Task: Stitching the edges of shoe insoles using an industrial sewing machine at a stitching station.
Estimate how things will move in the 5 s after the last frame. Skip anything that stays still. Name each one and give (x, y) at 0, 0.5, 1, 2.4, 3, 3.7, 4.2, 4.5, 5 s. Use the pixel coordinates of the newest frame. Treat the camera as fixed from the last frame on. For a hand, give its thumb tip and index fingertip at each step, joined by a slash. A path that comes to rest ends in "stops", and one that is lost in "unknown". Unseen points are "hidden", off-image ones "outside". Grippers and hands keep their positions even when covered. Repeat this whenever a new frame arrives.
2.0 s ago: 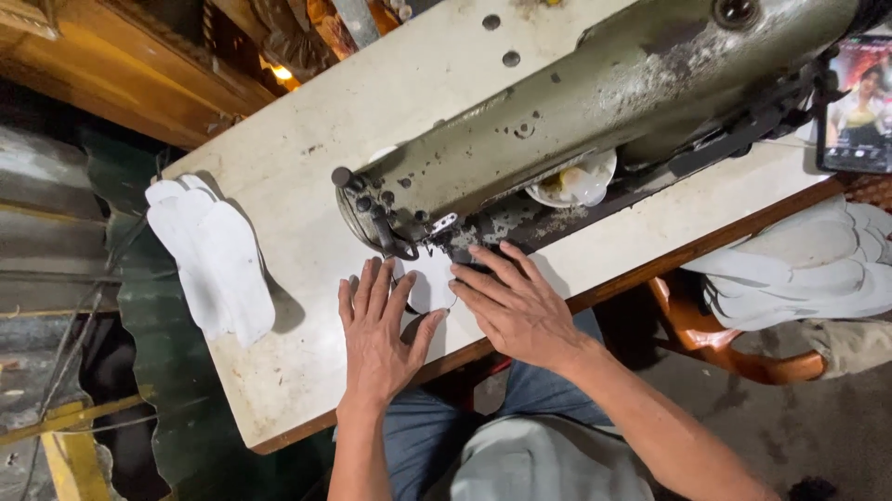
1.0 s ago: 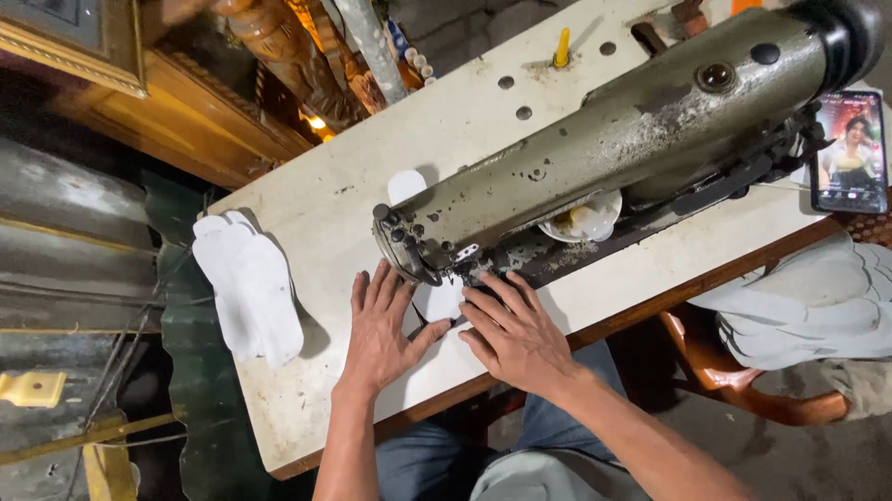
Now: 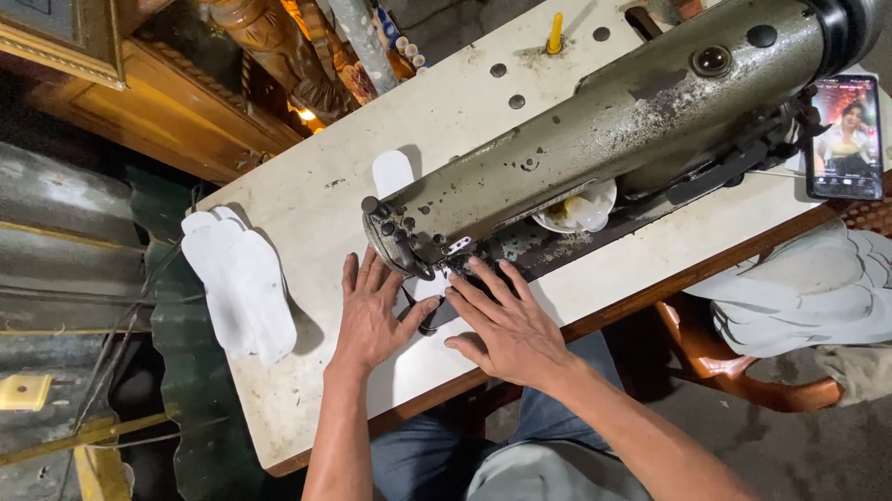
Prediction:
white shoe insole: (428, 285) (422, 285) (367, 254) (420, 327) (433, 330) (442, 313) (441, 306) (440, 301) (440, 295)
left hand: (436, 304)/(411, 254) (435, 298)/(406, 254) (427, 305)/(400, 279) (436, 390)/(413, 365) (436, 412)/(432, 394) (463, 386)/(455, 369) (469, 368)/(456, 349) (465, 359)/(454, 341) (456, 346)/(446, 327)
right hand: (449, 340)/(442, 290) (446, 342)/(440, 289) (448, 341)/(443, 290) (453, 335)/(453, 288) (460, 323)/(454, 291) (475, 316)/(462, 293) stops

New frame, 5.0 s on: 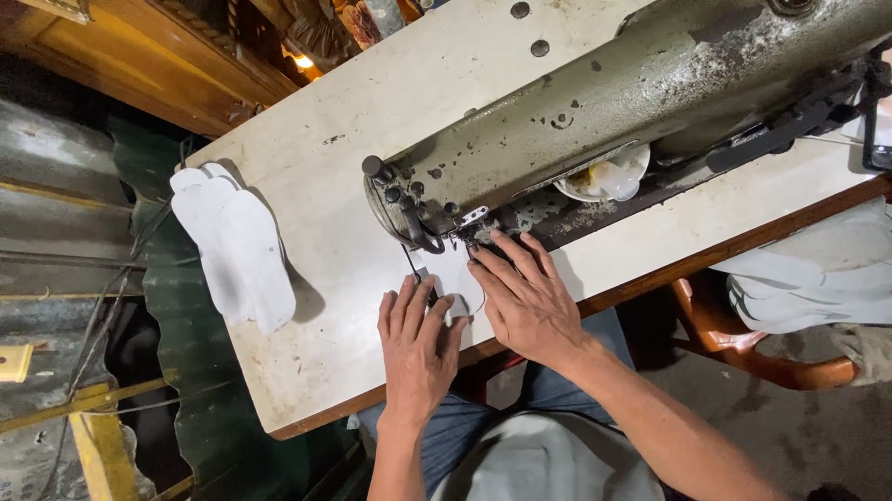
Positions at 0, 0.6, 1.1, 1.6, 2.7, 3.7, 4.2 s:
white shoe insole: (446, 266) (446, 263) (443, 258) (440, 252) (388, 260) (455, 286) (452, 274)
left hand: (462, 320)/(452, 300) (459, 299)/(438, 272) (449, 282)/(427, 258) (438, 274)/(418, 233) (447, 304)/(438, 275) (488, 334)/(455, 292) (487, 328)/(453, 284)
right hand: (487, 288)/(470, 265) (488, 286)/(469, 267) (480, 289)/(465, 264) (464, 297)/(460, 260) (473, 291)/(467, 267) (493, 287)/(474, 267) (493, 286)/(476, 263)

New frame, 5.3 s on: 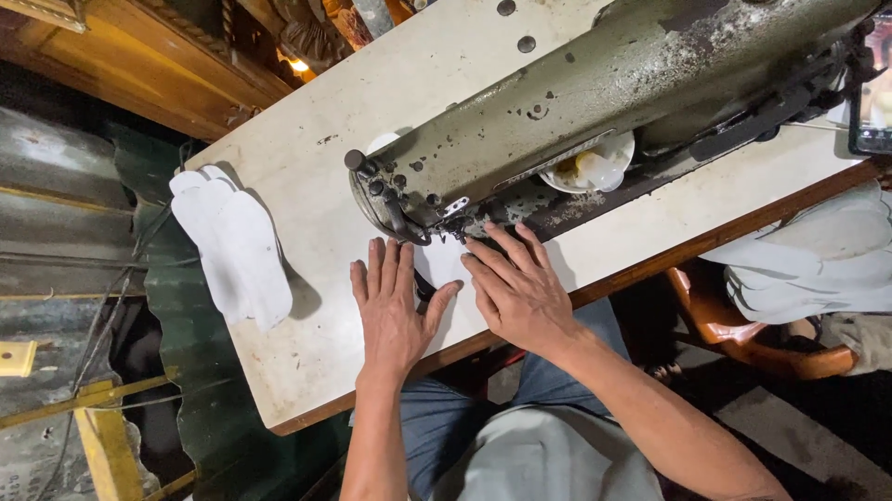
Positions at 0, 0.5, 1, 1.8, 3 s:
white shoe insole: (438, 259) (434, 252) (432, 244) (389, 266) (447, 271)
left hand: (458, 287)/(408, 246) (446, 274)/(404, 224) (439, 260)/(405, 213) (446, 305)/(420, 278) (495, 337)/(453, 280)

